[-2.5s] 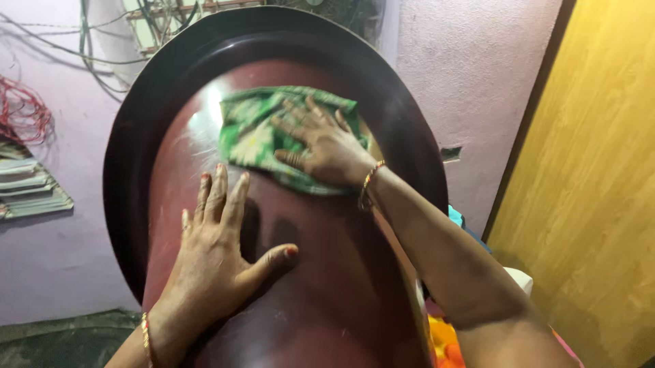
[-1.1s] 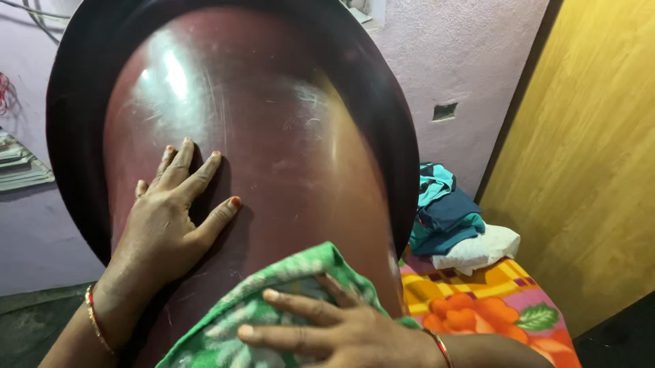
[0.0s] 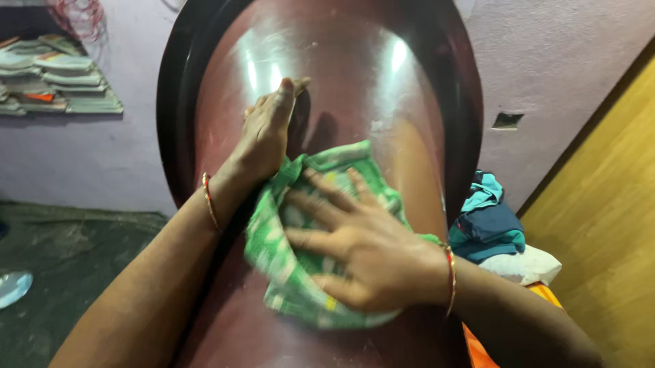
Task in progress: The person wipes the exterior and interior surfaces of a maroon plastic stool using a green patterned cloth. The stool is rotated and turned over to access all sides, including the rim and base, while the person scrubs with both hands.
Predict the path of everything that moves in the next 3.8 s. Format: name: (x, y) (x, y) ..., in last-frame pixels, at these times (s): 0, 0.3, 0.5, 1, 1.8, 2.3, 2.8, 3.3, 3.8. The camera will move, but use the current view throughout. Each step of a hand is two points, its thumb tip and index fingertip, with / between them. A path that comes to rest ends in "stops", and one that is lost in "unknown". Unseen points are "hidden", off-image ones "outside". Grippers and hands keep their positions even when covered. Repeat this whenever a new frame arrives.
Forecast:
maroon plastic stool: (319, 169) (317, 169) (315, 162) (333, 150) (323, 164) (309, 163) (307, 163) (308, 174) (309, 180)
green floral cloth: (322, 235) (282, 295) (310, 300) (371, 217) (439, 198) (383, 286) (331, 236) (408, 165) (358, 71)
left hand: (280, 86)/(304, 84) (332, 139)/(314, 99) (340, 184)/(321, 112) (321, 186)/(312, 117) (316, 179)/(301, 119) (319, 179)/(301, 115) (294, 145)/(293, 106) (309, 155)/(297, 113) (340, 144)/(296, 78)
right hand: (314, 283)/(279, 234) outside/(225, 338) outside/(277, 341) (374, 222)/(361, 163) (444, 201)/(421, 190) (387, 332)/(372, 279) (331, 242)/(323, 197) (421, 161)/(422, 141) (336, 76)/(355, 53)

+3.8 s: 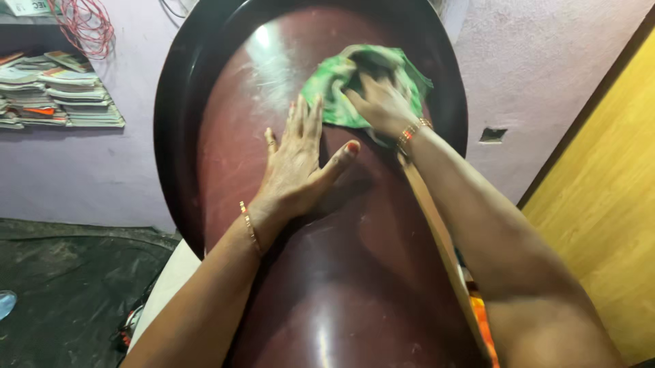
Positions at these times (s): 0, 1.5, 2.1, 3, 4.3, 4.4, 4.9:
maroon plastic stool: (327, 184) (326, 179) (320, 178) (301, 178) (320, 189) stops
green floral cloth: (363, 90) (356, 255) (439, 221) hidden (382, 133) (350, 101) (314, 150)
left hand: (356, 151)/(314, 96) (314, 149)/(310, 124) (309, 172)/(291, 129) (169, 154)/(191, 154) (327, 208)/(290, 153) (330, 210)/(292, 154) (259, 192)/(237, 147)
right hand: (345, 94)/(360, 75) (374, 270)/(355, 215) (443, 241)/(419, 239) (436, 291)/(414, 292) (371, 135)/(377, 118) (348, 123)/(354, 105) (314, 186)/(310, 165)

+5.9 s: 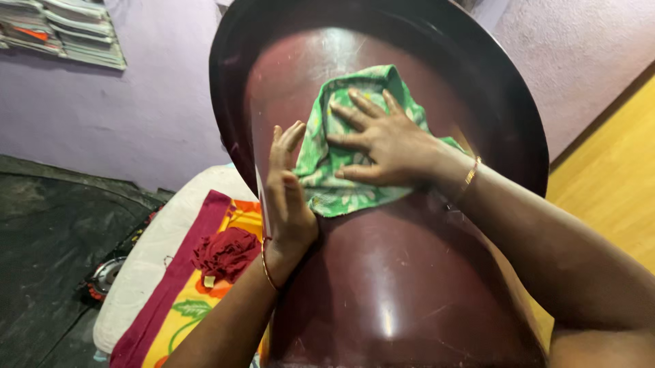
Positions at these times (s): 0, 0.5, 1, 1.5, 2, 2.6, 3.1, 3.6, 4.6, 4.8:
maroon plastic stool: (384, 174) (381, 176) (368, 175) (391, 178) (381, 180) (376, 182) (387, 181) (374, 182) (368, 194) (372, 183)
green floral cloth: (360, 141) (378, 282) (392, 293) (395, 132) (433, 152) (422, 269) (417, 222) (456, 172) (423, 306) (420, 285)
left hand: (285, 176)/(297, 130) (242, 156)/(298, 138) (347, 171)/(335, 144) (364, 176)/(328, 125) (361, 175)/(341, 138) (348, 172)/(325, 135) (375, 173)/(348, 133) (385, 206)/(353, 138) (380, 194)/(356, 137) (366, 178)/(355, 138)
right hand: (341, 175)/(329, 139) (388, 325)/(351, 270) (425, 337)/(387, 276) (398, 132)/(394, 91) (447, 164)/(453, 123) (431, 294)/(408, 230) (421, 215)/(405, 166) (476, 186)/(475, 150) outside/(382, 299) (420, 319)/(393, 247)

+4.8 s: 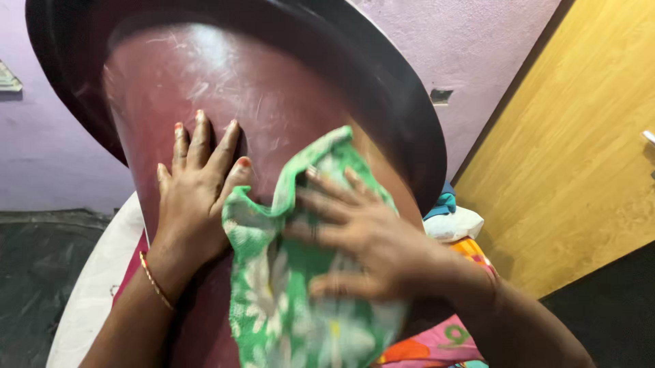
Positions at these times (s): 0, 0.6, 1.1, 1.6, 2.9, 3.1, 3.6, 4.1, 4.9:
maroon plastic stool: (261, 169) (270, 170) (268, 177) (264, 178) (273, 176) (264, 167) (267, 184) (270, 180) (268, 175)
green floral cloth: (312, 261) (374, 150) (415, 213) (314, 262) (305, 111) (331, 119) (383, 152) (303, 198) (351, 130)
left hand: (247, 166)/(234, 125) (246, 166)/(236, 127) (258, 167)/(238, 124) (247, 163)/(239, 128) (270, 172)/(219, 125) (275, 175)/(225, 130) (274, 178)/(230, 133) (197, 179)/(207, 123) (192, 167)/(214, 133)
right hand: (315, 293)/(282, 231) (393, 159)/(389, 129) (427, 220)/(415, 197) (311, 282)/(287, 216) (300, 111)/(311, 74) (336, 119)/(343, 82) (399, 151)/(392, 126) (304, 206)/(295, 157) (374, 143)/(371, 103)

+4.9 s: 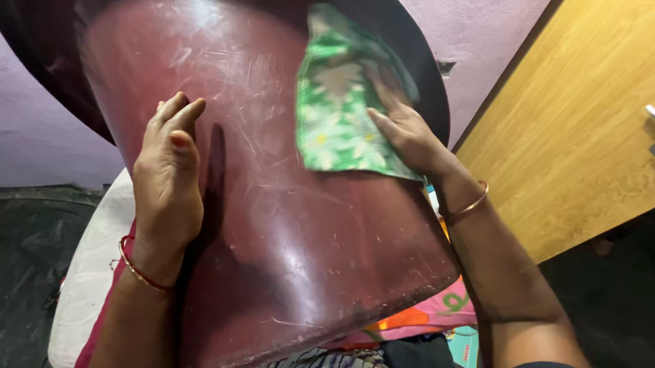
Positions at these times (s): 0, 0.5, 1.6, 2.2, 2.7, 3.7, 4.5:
maroon plastic stool: (261, 148) (268, 155) (290, 162) (285, 169) (269, 174) (279, 170) (278, 165)
green floral cloth: (348, 102) (426, 168) (453, 178) (317, 137) (293, 195) (292, 193) (288, 159)
left hand: (177, 137)/(201, 103) (227, 138)/(198, 107) (204, 184)/(223, 182) (272, 158)/(222, 104) (164, 192)/(230, 147) (279, 244)/(270, 211) (314, 185)/(273, 130)
right hand: (373, 116)/(370, 73) (416, 207)/(398, 195) (434, 162)/(421, 148) (296, 170)/(280, 133) (288, 242)/(271, 210) (312, 232)/(261, 172) (296, 175)/(275, 119)

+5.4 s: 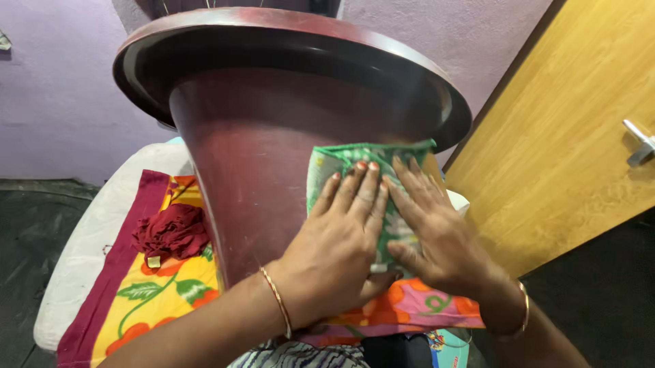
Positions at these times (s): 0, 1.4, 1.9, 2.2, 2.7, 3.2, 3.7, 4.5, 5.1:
maroon plastic stool: (297, 158) (270, 166) (267, 180) (259, 173) (271, 179) (265, 173) (299, 177) (283, 167) (289, 171)
green floral cloth: (363, 199) (385, 208) (373, 223) (380, 210) (344, 223) (314, 197) (307, 146) (326, 215) (304, 187)
left hand: (387, 268)/(378, 181) (414, 262)/(405, 181) (396, 283)/(388, 198) (400, 276)/(397, 207) (361, 280)/(315, 195) (341, 233)/(288, 145) (314, 138)/(258, 77) (336, 238)/(279, 152) (293, 194)/(239, 133)
right hand: (387, 244)/(389, 177) (421, 217)/(416, 176) (407, 231)/(404, 188) (413, 225)/(411, 187) (323, 246)/(317, 194) (310, 232)/(293, 172) (289, 139)/(276, 102) (309, 231)/(299, 181) (278, 193)/(257, 160)

